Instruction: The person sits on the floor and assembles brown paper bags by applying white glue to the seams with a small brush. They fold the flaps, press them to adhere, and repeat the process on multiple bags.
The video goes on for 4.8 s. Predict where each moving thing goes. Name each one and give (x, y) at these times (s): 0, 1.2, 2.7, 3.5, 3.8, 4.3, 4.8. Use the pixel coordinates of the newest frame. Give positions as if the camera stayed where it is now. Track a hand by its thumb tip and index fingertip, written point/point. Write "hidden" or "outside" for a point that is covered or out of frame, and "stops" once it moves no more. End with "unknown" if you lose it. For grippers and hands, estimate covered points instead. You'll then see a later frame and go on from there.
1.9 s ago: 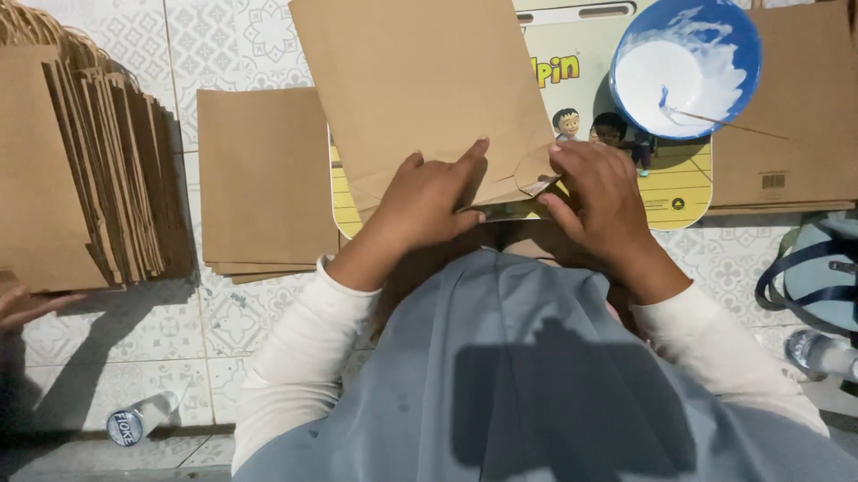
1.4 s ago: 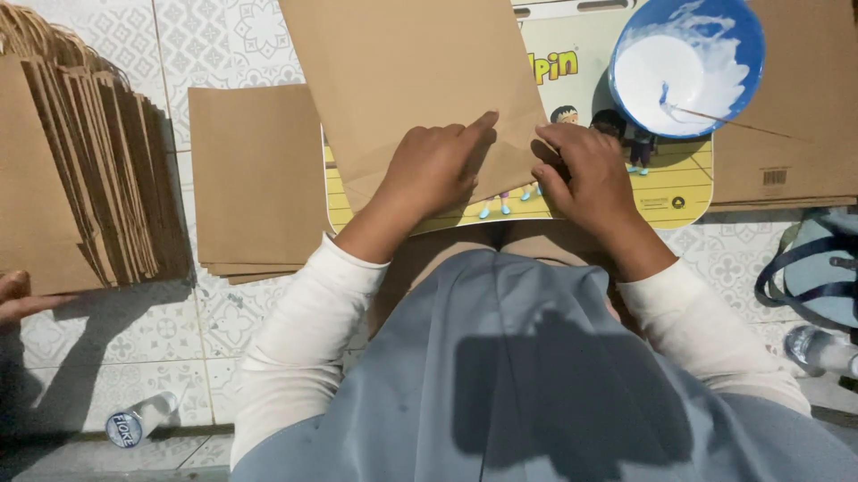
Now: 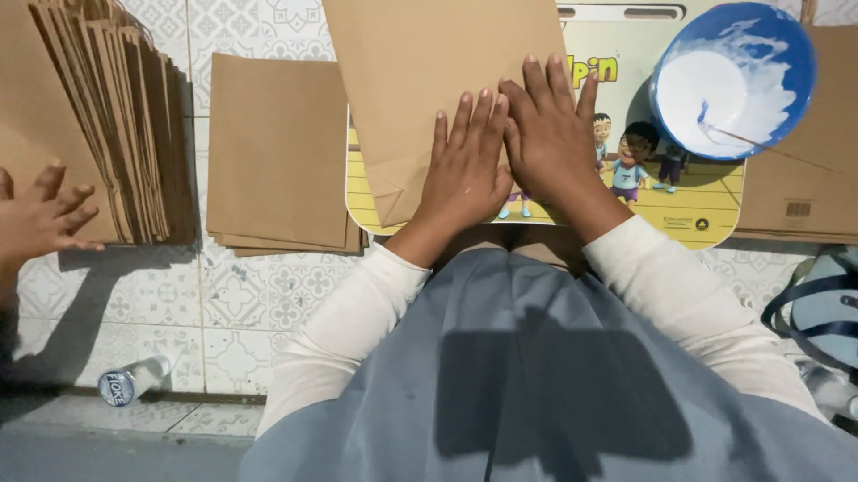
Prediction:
brown paper bag: (452, 78) (455, 76) (441, 63) (452, 70) (451, 68) (453, 75) (446, 73)
left hand: (503, 169)/(498, 102) (465, 153)/(452, 101) (487, 192)/(437, 89) (441, 172)/(406, 85) (441, 145)/(411, 80) (450, 139)/(448, 95) (438, 148)/(444, 90)
right hand: (506, 122)/(509, 83) (469, 129)/(471, 86) (451, 134)/(455, 79) (606, 68)/(541, 30) (621, 64)/(548, 23) (587, 130)/(523, 82) (604, 152)/(537, 111)

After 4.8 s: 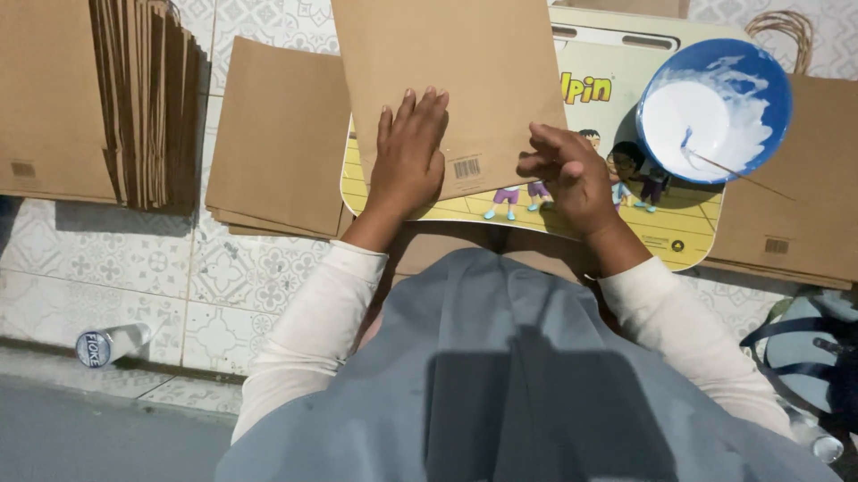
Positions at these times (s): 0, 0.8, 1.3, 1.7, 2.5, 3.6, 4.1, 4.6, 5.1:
brown paper bag: (450, 80) (469, 76) (509, 78) stops
thin glue brush: (737, 175) (737, 175) (737, 175) (746, 184) (755, 177) (743, 176) (740, 182) (744, 167) (731, 150)
left hand: (434, 150)/(447, 97) (443, 162)/(460, 101) (481, 165)/(506, 117) stops
right hand: (584, 172)/(530, 127) (606, 246)/(608, 230) (765, 208)/(800, 186) (770, 197)/(787, 183) (784, 185)/(795, 186) (777, 185)/(781, 192) (773, 189)/(778, 193) (792, 190)/(791, 171) (768, 183)/(765, 163)

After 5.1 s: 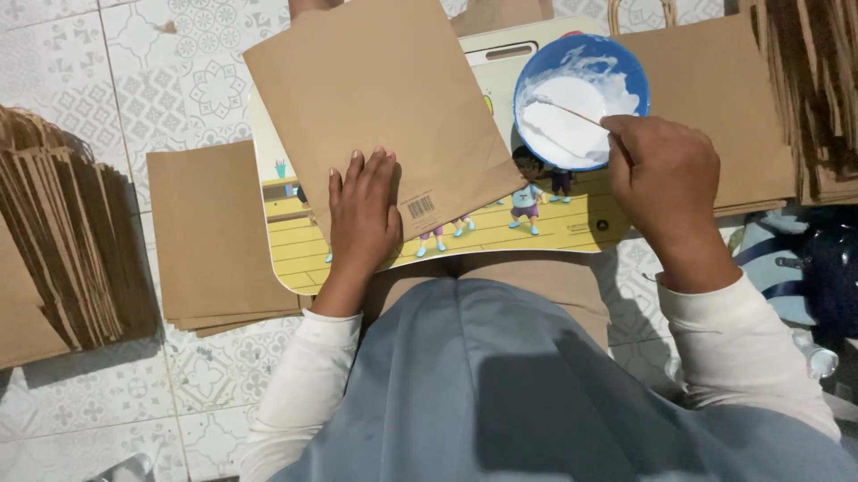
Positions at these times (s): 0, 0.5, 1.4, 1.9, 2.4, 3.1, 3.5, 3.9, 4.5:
thin glue brush: (590, 120) (589, 127) (556, 136) (561, 136) (561, 140) (565, 137) (562, 138) (568, 136) (555, 152)
right hand: (620, 142)/(610, 127) (612, 143)/(607, 128) (574, 153)/(575, 141) (576, 151)/(576, 140) (578, 155)/(580, 150) (584, 150)/(583, 145) (582, 149)/(580, 144) (592, 149)/(589, 145) (573, 168)/(573, 160)

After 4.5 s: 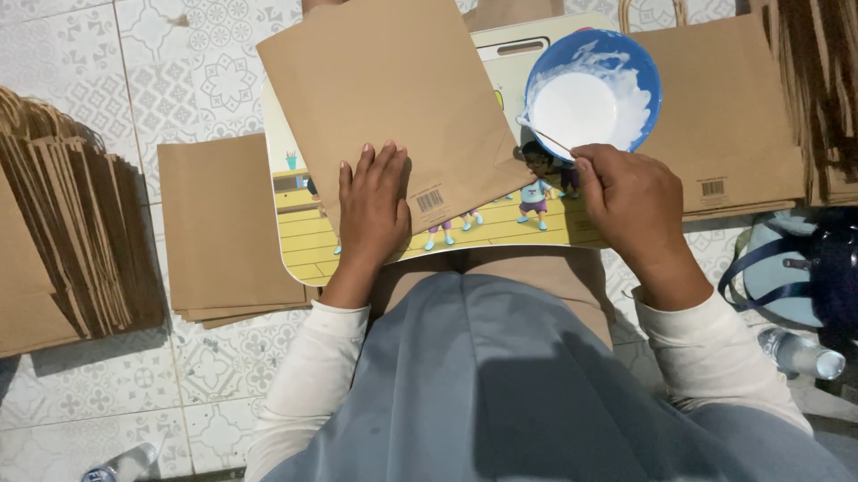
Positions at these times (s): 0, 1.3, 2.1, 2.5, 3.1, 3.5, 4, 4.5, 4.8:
thin glue brush: (564, 147) (597, 93) (620, 95) (614, 102) (599, 107) (591, 124) stops
left hand: (396, 200)/(404, 152) (397, 202)/(400, 153) (438, 227)/(410, 177) (442, 222)/(437, 181) (471, 176)/(472, 155) (469, 179)/(473, 142) (473, 183)/(473, 151) (405, 161)/(388, 129) (321, 149)/(320, 117)
right hand: (582, 164)/(581, 156) (618, 98)/(622, 103) (645, 112)/(641, 106) (635, 120)/(632, 112) (617, 117)/(616, 106) (595, 120)/(596, 108) (480, 210)/(486, 174) (416, 139)/(416, 83) (425, 127)/(423, 74)

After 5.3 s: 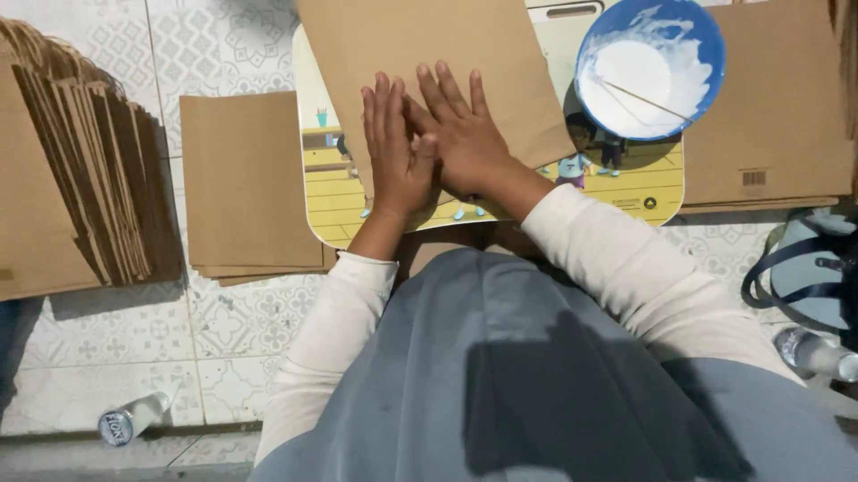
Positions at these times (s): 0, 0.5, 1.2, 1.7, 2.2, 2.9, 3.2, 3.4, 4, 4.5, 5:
brown paper bag: (432, 80) (425, 76) (427, 79) (419, 78) (417, 78) (408, 77) (409, 74) (411, 71) (401, 100) (315, 99) (656, 81)
left hand: (433, 135)/(399, 85) (342, 133)/(345, 81) (361, 133)/(358, 83) (422, 144)/(396, 83) (369, 146)/(344, 85) (384, 135)/(354, 88) (417, 140)/(368, 97) (425, 138)/(379, 94) (290, 144)/(289, 130) (294, 224)/(280, 213) (478, 229)/(488, 203)
right hand: (417, 147)/(402, 90) (457, 114)/(459, 58) (443, 105)/(460, 35) (397, 148)/(387, 90) (377, 97)/(379, 32) (461, 75)/(466, 23) (467, 72)/(468, 23) (467, 73)/(474, 20) (476, 106)/(498, 42) (525, 174)/(543, 109) outside

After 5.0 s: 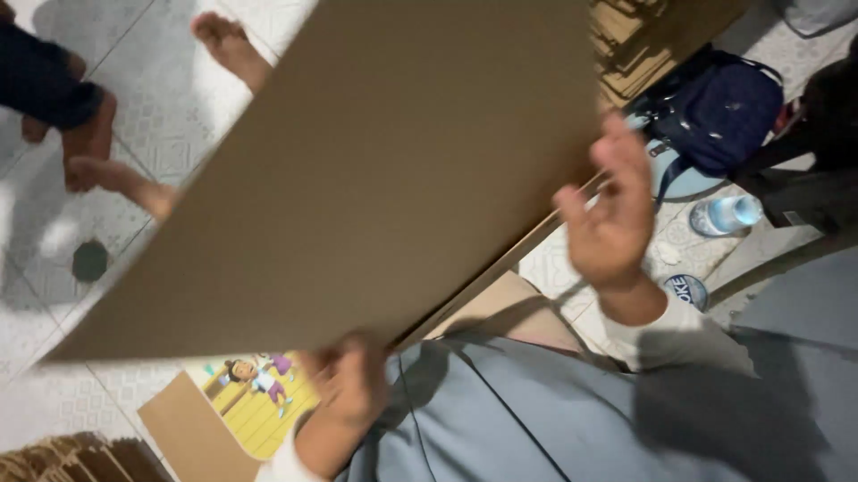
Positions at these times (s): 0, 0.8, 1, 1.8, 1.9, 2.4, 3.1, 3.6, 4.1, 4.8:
brown paper bag: (375, 174) (522, 39) (504, 27) (353, 248) stops
brown paper bag: (194, 435) (194, 435) (194, 435) (194, 435) (194, 435) (194, 435) (194, 435) outside outside (177, 406)
left hand: (353, 355)/(339, 336) (515, 114)/(455, 121) (501, 103)/(448, 99) (559, 144)/(575, 123) (518, 172)/(531, 154) outside/(279, 477) outside outside outside outside/(237, 473)
right hand: (562, 189)/(595, 144) (585, 39)/(587, 17) (556, 36)/(560, 14) (572, 44)/(558, 49) (591, 40)/(562, 70) (359, 329)/(346, 327) outside outside outside (240, 389)/(206, 369)

